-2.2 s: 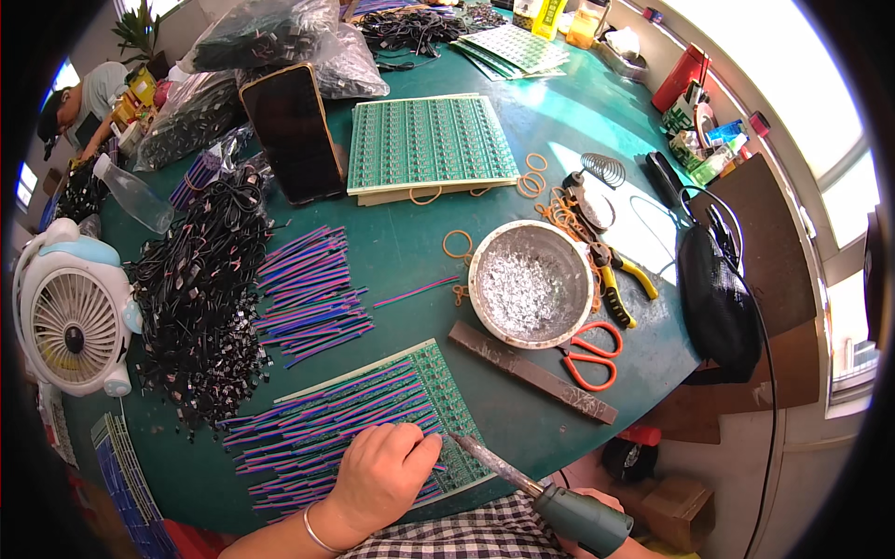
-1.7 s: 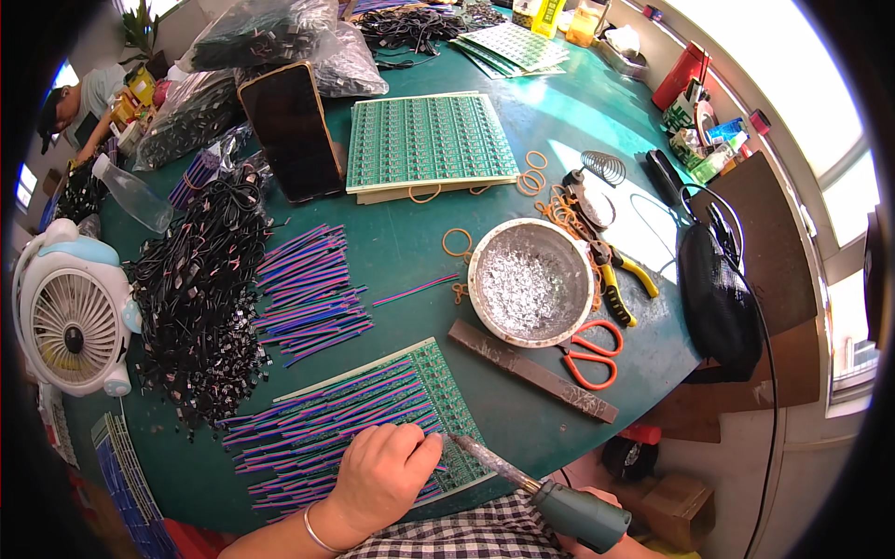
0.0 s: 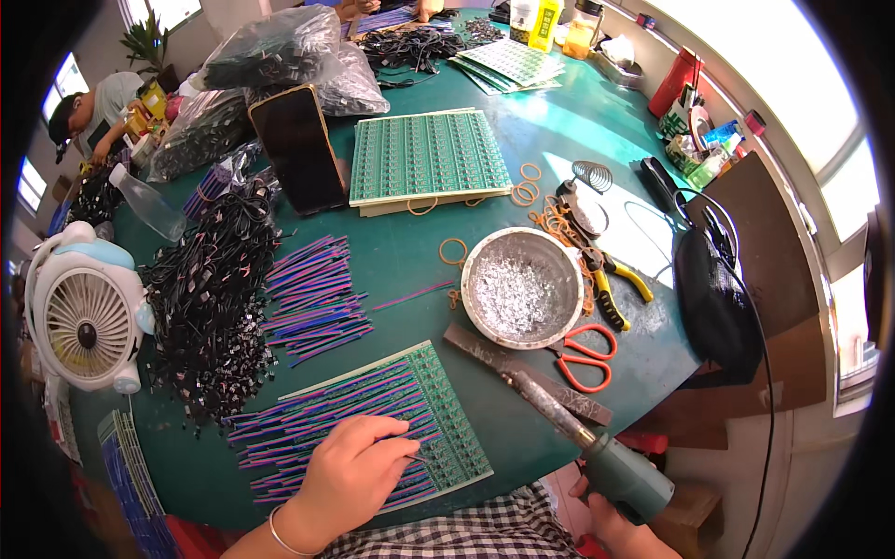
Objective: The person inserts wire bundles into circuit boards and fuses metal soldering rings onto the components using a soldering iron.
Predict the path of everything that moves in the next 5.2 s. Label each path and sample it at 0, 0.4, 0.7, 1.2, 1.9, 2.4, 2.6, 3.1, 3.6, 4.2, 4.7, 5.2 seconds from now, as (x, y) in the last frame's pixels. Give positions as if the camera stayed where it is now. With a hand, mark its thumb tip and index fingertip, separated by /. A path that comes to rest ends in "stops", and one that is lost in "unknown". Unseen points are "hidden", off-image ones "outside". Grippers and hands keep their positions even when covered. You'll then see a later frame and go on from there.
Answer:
green soldering gun: (610, 458) (580, 482) (570, 483) (585, 478) (570, 497) (562, 496) (562, 498) (558, 499) (564, 502) (563, 503) (566, 503) (591, 484)
blue and pink wire pair: (417, 458) (435, 437) (434, 438) (426, 454) (437, 439) stops
left hand: (403, 459)/(417, 442) (422, 457)/(430, 442) (426, 456)/(432, 447) (421, 463)/(416, 453) (423, 460)/(435, 449) stops
right hand: (586, 485)/(584, 458) (558, 508)/(570, 478) (551, 509)/(563, 476) (567, 510)/(572, 476) (551, 530)/(568, 487) (553, 523)/(569, 484) (552, 523)/(554, 495) (558, 523)/(560, 499) (554, 523)/(553, 503) (552, 527)/(553, 501) (547, 534)/(564, 493) (561, 515)/(570, 488)

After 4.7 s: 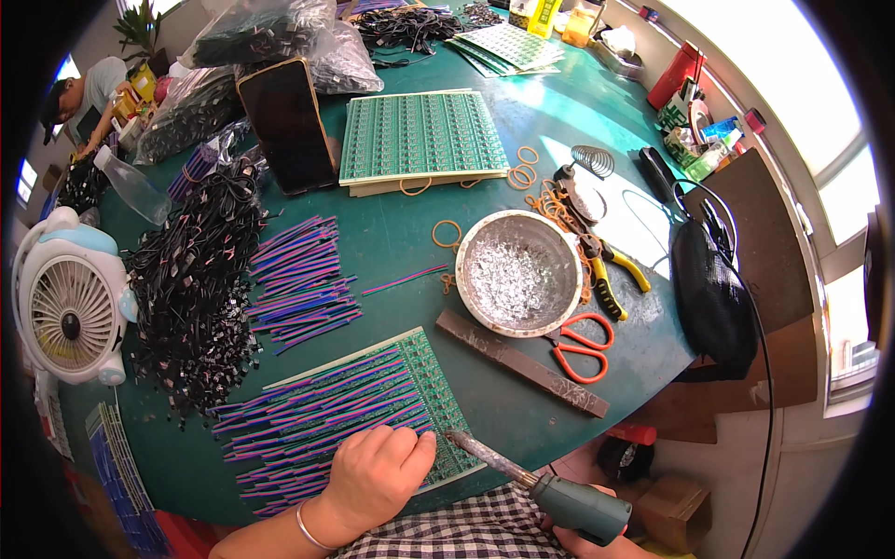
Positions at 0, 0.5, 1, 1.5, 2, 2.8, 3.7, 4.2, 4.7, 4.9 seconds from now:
green soldering gun: (558, 496) (584, 478) (621, 424) (612, 436) (566, 495) (550, 492) (625, 455) (562, 498) (549, 497) (556, 501)
blue and pink wire pair: hidden hidden hidden (323, 327) (439, 446) stops
left hand: (421, 454)/(428, 441) (417, 454)/(427, 441) (330, 339)/(326, 334) (317, 333)/(315, 327) (417, 466)/(431, 452) (410, 459)/(424, 443) (413, 461)/(429, 446) stops
right hand: (538, 528)/(556, 486) (554, 509)/(563, 481) (605, 468)/(601, 424) (595, 476)/(591, 438) (546, 524)/(559, 487) (545, 521)/(559, 484) (597, 490)/(603, 458) (548, 518)/(553, 496) stops

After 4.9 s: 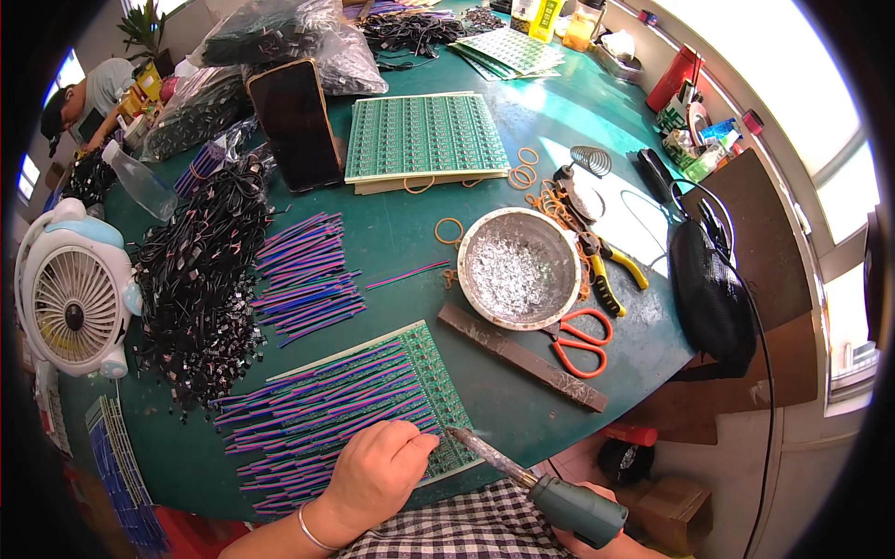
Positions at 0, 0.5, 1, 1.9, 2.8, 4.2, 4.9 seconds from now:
green soldering gun: (557, 498) (548, 494) (553, 497) (558, 501) (584, 471) (574, 473) (567, 503)
blue and pink wire pair: hidden hidden hidden hidden hidden (331, 313) (435, 441)
left hand: (420, 452)/(432, 443) (421, 451)/(431, 441) (418, 453)/(431, 442) (420, 453)/(432, 443) (395, 429)/(405, 420) (322, 321)/(319, 317) (423, 459)/(433, 449)
right hand: (546, 520)/(547, 492) (545, 524)/(549, 494) (546, 528)/(557, 485) (545, 527)/(553, 490) (559, 503)/(568, 474) (549, 495)/(566, 464) (551, 535)/(570, 490)

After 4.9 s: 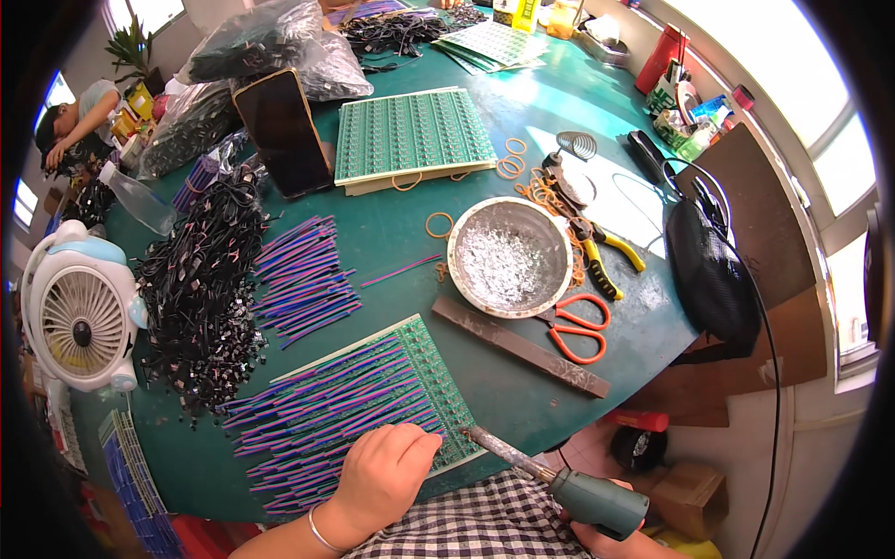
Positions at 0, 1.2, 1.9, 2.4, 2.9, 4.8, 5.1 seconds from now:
left hand: (428, 454)/(437, 443) (431, 456)/(439, 445) (428, 457)/(440, 446) (427, 454)/(438, 444) (404, 427)/(408, 418) (431, 466)/(444, 452) (431, 464)/(443, 453)

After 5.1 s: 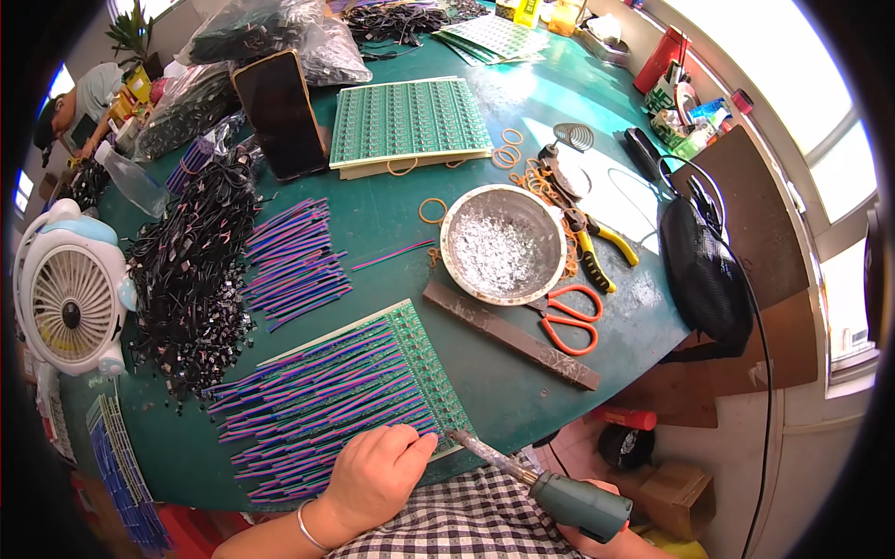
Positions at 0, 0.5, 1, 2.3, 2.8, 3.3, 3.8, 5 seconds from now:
green soldering gun: (558, 493) (554, 493) (552, 493) (593, 464) (565, 503) (555, 498) stops
blue and pink wire pair: hidden hidden hidden (351, 329) (438, 445) stops
left hand: (418, 454)/(430, 443) (419, 455)/(431, 445) (418, 453)/(429, 442) (344, 346)/(342, 334) (425, 466)/(434, 454) stops
right hand: (547, 525)/(562, 486) (547, 525)/(563, 484) (546, 525)/(559, 485) (563, 507)/(572, 473) (554, 526)/(566, 489) (551, 522)/(551, 501) (549, 530)/(562, 490) (552, 527)/(546, 513)

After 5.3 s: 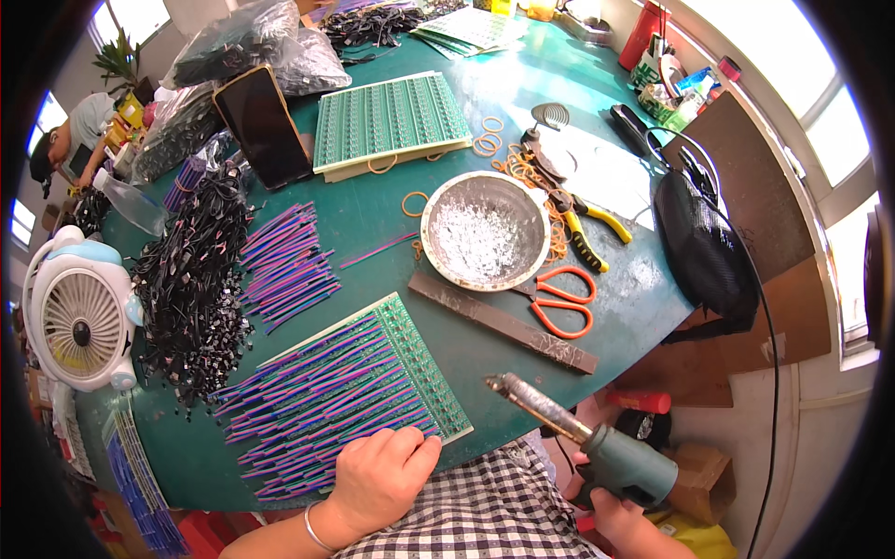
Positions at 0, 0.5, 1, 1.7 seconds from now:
green soldering gun: (608, 451) (614, 326) (613, 311) (614, 300)
green circuit board panel with wires: (359, 391) (359, 391) (382, 413) (188, 445)
left hand: (424, 455)/(433, 446) (331, 350)/(310, 327) (362, 348)/(330, 355) (118, 410)/(126, 426)
right hand: (586, 490)/(588, 453) (599, 384)/(581, 348) (600, 360)/(580, 339) (606, 343)/(580, 337)

